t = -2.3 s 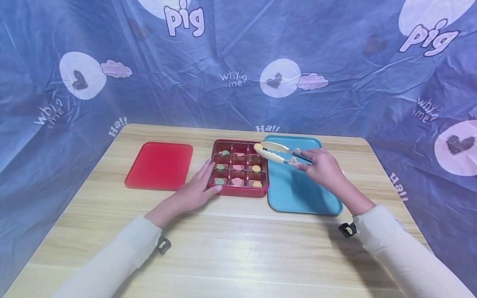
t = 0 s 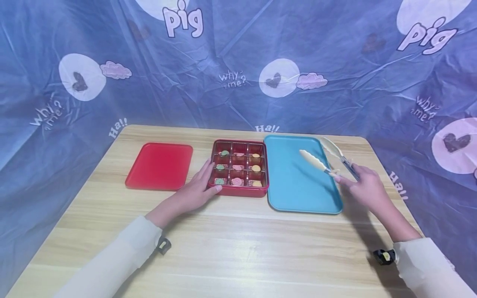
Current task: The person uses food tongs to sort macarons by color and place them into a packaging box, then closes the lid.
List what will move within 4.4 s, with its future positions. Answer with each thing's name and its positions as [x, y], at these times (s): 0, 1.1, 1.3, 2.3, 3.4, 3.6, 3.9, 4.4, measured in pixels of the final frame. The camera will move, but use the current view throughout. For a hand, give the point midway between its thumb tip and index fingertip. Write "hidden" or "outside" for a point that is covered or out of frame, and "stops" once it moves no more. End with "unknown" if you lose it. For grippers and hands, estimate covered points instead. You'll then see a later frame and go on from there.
cream-tipped metal food tongs: [337, 167] [364, 177] [364, 177] [364, 177] [363, 181] stops
right hand: [352, 169] [375, 186] [375, 187] [370, 175] [263, 178] [243, 180] [214, 186] [185, 194]

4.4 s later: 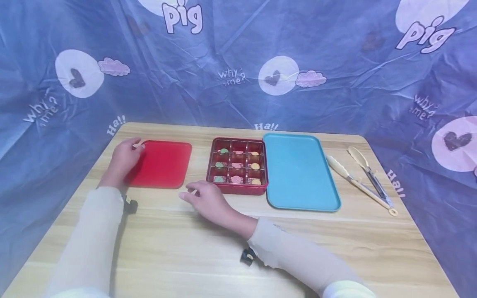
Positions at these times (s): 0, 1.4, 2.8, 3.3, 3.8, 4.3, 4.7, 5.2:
red square box lid: [159, 164] [161, 171] [157, 167] [161, 161] [177, 158] [204, 156] [224, 157] [242, 155]
left hand: [143, 141] [148, 144] [138, 148] [138, 142] [151, 135] [178, 130] [199, 129] [219, 126]
right hand: [185, 192] [180, 183] [185, 179] [191, 174] [211, 173] [242, 175] [261, 178] [278, 178]

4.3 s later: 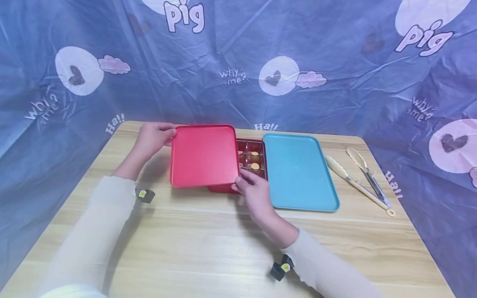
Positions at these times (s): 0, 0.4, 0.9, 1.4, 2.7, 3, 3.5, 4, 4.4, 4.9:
red square box lid: [205, 156] [225, 156] [242, 155] [244, 150] [251, 136] [251, 136] [248, 148] [245, 152] [242, 155] [238, 157]
left hand: [178, 129] [199, 128] [219, 125] [220, 119] [216, 111] [216, 116] [218, 132] [215, 147] [214, 159] [212, 166]
right hand: [242, 175] [261, 178] [278, 178] [278, 175] [294, 147] [294, 139] [290, 141] [287, 136] [278, 135] [269, 134]

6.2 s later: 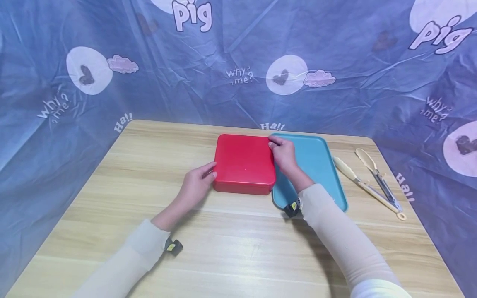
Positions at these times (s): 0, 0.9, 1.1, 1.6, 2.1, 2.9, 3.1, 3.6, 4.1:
left hand: [221, 169] [220, 168] [220, 158] [242, 143] [242, 144] [245, 147] [249, 155] unknown
right hand: [274, 139] [273, 140] [272, 138] [260, 157] [259, 158] [258, 155] [255, 155] stops

